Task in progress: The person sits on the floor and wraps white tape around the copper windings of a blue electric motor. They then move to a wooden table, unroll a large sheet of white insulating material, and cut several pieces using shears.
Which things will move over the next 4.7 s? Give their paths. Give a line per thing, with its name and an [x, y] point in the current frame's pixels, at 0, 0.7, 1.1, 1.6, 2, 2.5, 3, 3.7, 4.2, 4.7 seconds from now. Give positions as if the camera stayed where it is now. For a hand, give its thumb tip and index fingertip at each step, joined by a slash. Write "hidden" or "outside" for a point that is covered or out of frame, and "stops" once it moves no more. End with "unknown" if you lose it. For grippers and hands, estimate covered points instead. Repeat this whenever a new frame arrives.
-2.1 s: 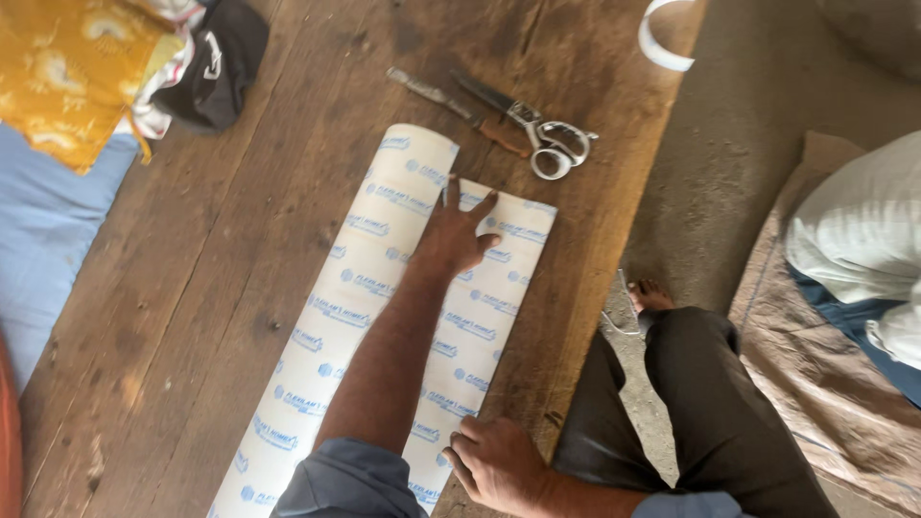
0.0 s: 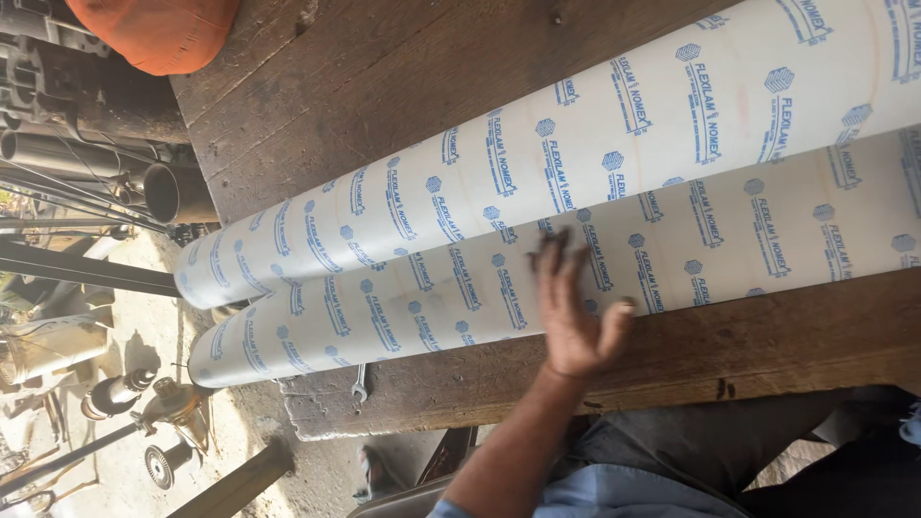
large roll of white insulating sheet with blue print: [554, 201] [563, 216] [576, 212] [638, 185] [690, 165] [714, 147] [712, 149] [761, 124] [764, 114] [789, 119]
left hand: [628, 293]/[582, 239] [400, 291]/[365, 281] [811, 263]/[845, 231] outside outside outside outside outside outside outside

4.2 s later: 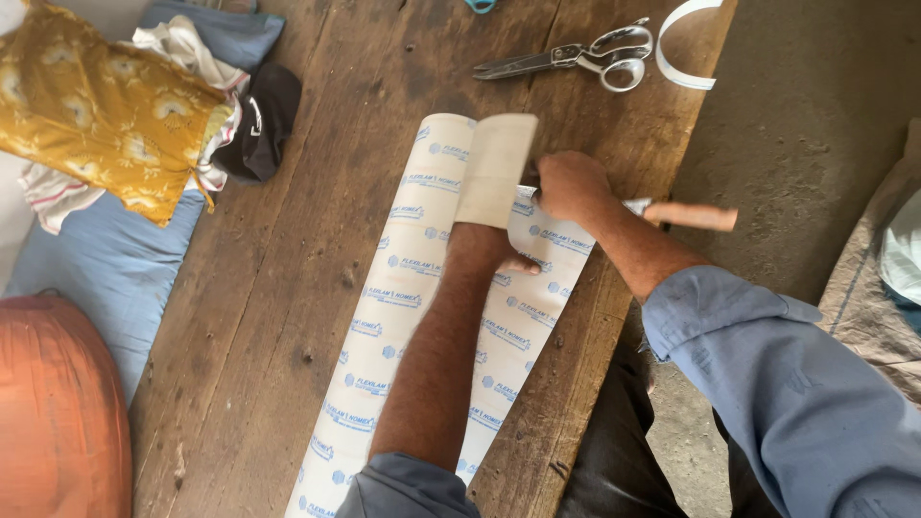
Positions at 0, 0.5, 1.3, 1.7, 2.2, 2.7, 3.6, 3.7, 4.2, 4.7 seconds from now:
large roll of white insulating sheet with blue print: [403, 331] [411, 326] [404, 326] [410, 321] [415, 320] [412, 322] [424, 308] [424, 310] [424, 311] [521, 252]
knife with wooden handle: [630, 207] [602, 165] [526, 109] [668, 203] [690, 337] [664, 338] [658, 320] [664, 306] [639, 208] [712, 310]
small cream square of insulating sheet: [497, 170] [460, 175] [412, 41] [599, 3] stops
left hand: [534, 281]/[501, 213] [489, 289]/[482, 232] [483, 295]/[488, 233] [533, 288]/[527, 209] [537, 288]/[529, 202] [539, 288]/[529, 202] [539, 283]/[528, 203] [538, 284]/[527, 204] [537, 278]/[525, 199] [529, 289]/[513, 191]
right hand: [545, 202]/[546, 183] [491, 168]/[483, 117] [435, 56]/[449, 4] [566, 151]/[582, 162] [590, 310]/[598, 299] [568, 309]/[569, 296] [585, 306]/[578, 273] [594, 291]/[588, 261] [622, 205]/[628, 194] [579, 289]/[583, 279]

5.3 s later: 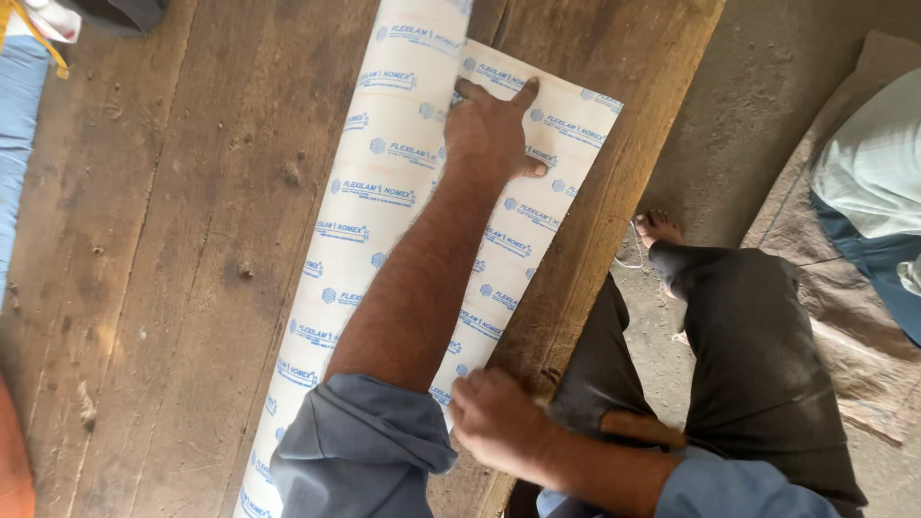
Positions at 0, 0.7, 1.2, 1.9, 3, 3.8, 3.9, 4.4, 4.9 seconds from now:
large roll of white insulating sheet with blue print: [381, 245] [378, 338] [436, 333] [458, 251] [400, 321] [359, 238] [347, 202] [359, 194] [368, 260]
knife with wooden handle: [573, 414] hidden hidden hidden hidden [314, 233] [372, 186] [443, 205] [494, 206]
left hand: [541, 180]/[531, 75] [565, 186]/[542, 137] [621, 162]/[589, 146] [606, 32]/[561, 30] [523, 395]/[517, 407] [615, 33]/[591, 19] outside [670, 0]/outside [336, 460]/[321, 465]
right hand: [473, 409]/[473, 400] [575, 159]/[543, 161] [529, 241]/[513, 255] [563, 225]/[560, 253] [505, 428]/[510, 447] [327, 240]/[333, 233] [371, 198]/[372, 192] [438, 249]/[433, 249] [492, 258]/[485, 260]

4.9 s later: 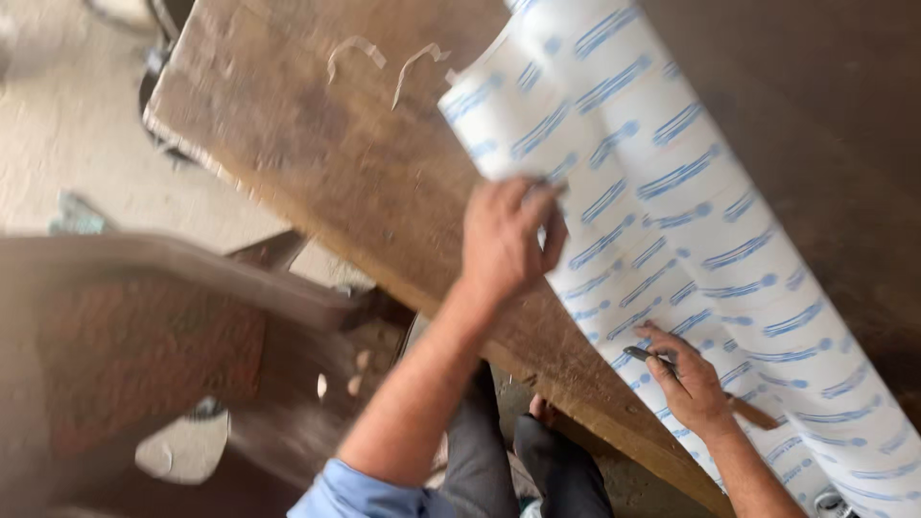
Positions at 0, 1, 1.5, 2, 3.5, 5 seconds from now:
large roll of white insulating sheet with blue print: [676, 245] [617, 237] [639, 246] [696, 294] [728, 324] [661, 276]
knife with wooden handle: [705, 388] [688, 390] [683, 391] [664, 376] [655, 384] hidden
long curled piece of printed insulating sheet: hidden hidden hidden [458, 50] [717, 160] [787, 148]
left hand: [558, 227]/[559, 213] [391, 258]/[406, 229] [415, 129]/[412, 113] outside [753, 222]/[799, 173] [687, 470]/[684, 412]
right hand: [650, 361]/[647, 353] [679, 343]/[667, 333] [668, 340]/[660, 333] [654, 336]/[642, 336] [637, 319]/[636, 298] [659, 377]/[637, 371]

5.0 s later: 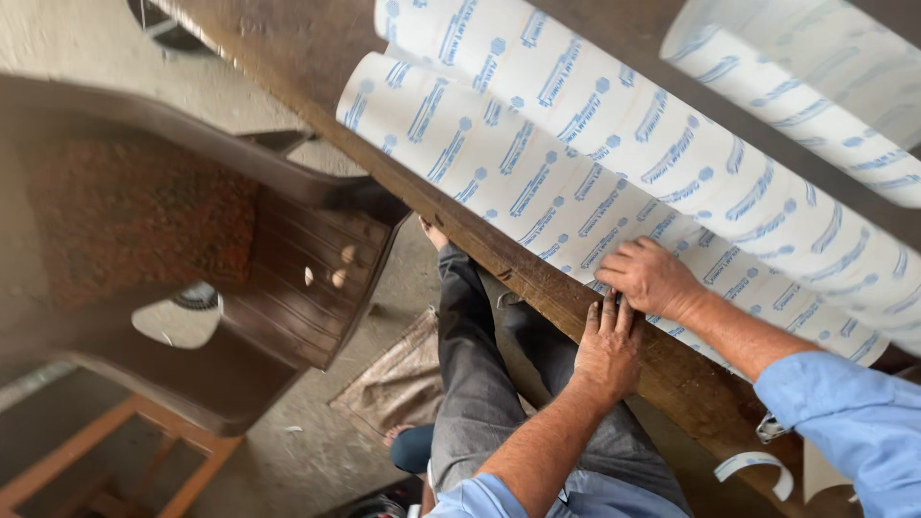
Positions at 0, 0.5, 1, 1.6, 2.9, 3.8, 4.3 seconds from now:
large roll of white insulating sheet with blue print: [633, 180] [611, 153] [564, 134] [526, 99] [586, 65] [621, 61] [621, 61]
knife with wooden handle: hidden [594, 214] [522, 194] [391, 95] [842, 366] [909, 307] [909, 307]
long curled piece of printed insulating sheet: [806, 86] [806, 86] [806, 86] [806, 86] [806, 86] [748, 74] [798, 147]
left hand: [632, 363]/[637, 313] [639, 370]/[634, 310] [637, 373]/[631, 309] [639, 375]/[633, 313] [530, 199]/[526, 159] [680, 68]/[692, 49] outside
right hand: [619, 281]/[600, 275] [561, 261]/[544, 257] [473, 210]/[472, 210] [359, 132]/[350, 135] [845, 346]/[861, 341] [757, 326]/[757, 327] [706, 456]/[715, 482]

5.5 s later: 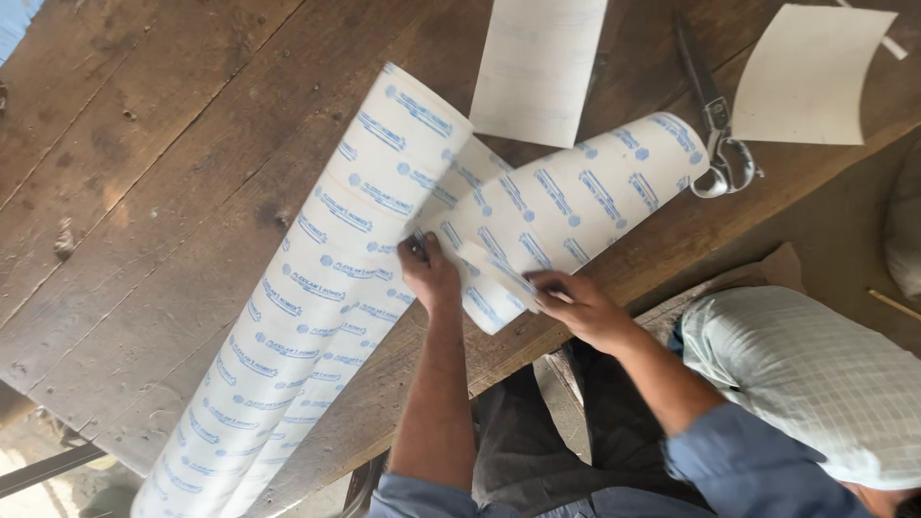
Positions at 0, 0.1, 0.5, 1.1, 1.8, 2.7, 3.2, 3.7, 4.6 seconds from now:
narrow curled white strip: [497, 273] [489, 245] [444, 241] [433, 247] [533, 77] [469, 75] [581, 173] [579, 220] [500, 262]
long curled piece of printed insulating sheet: [576, 209] [557, 201] [546, 185] [447, 178] [345, 257] [349, 231] [324, 209] [416, 190] [426, 168]
medium rectangular piece of printed insulating sheet: [540, 65] [540, 65] [540, 65] [540, 65] [540, 65] [505, 15] [555, 254] [542, 227] [537, 221]
left hand: [429, 237]/[418, 235] [413, 227]/[402, 224] [413, 247]/[398, 241] [328, 256]/[314, 263] [195, 268]/[175, 267] [430, 263]/[396, 236] [489, 241]/[507, 238] [481, 258]/[461, 234] [454, 236]/[444, 229]
right hand: [539, 294]/[529, 291] [508, 273]/[503, 273] [469, 257]/[478, 261] [480, 270]/[490, 273] [570, 133]/[592, 133] [543, 104]/[546, 102] [593, 222]/[587, 221] [596, 256]/[603, 252] [516, 287]/[517, 290]

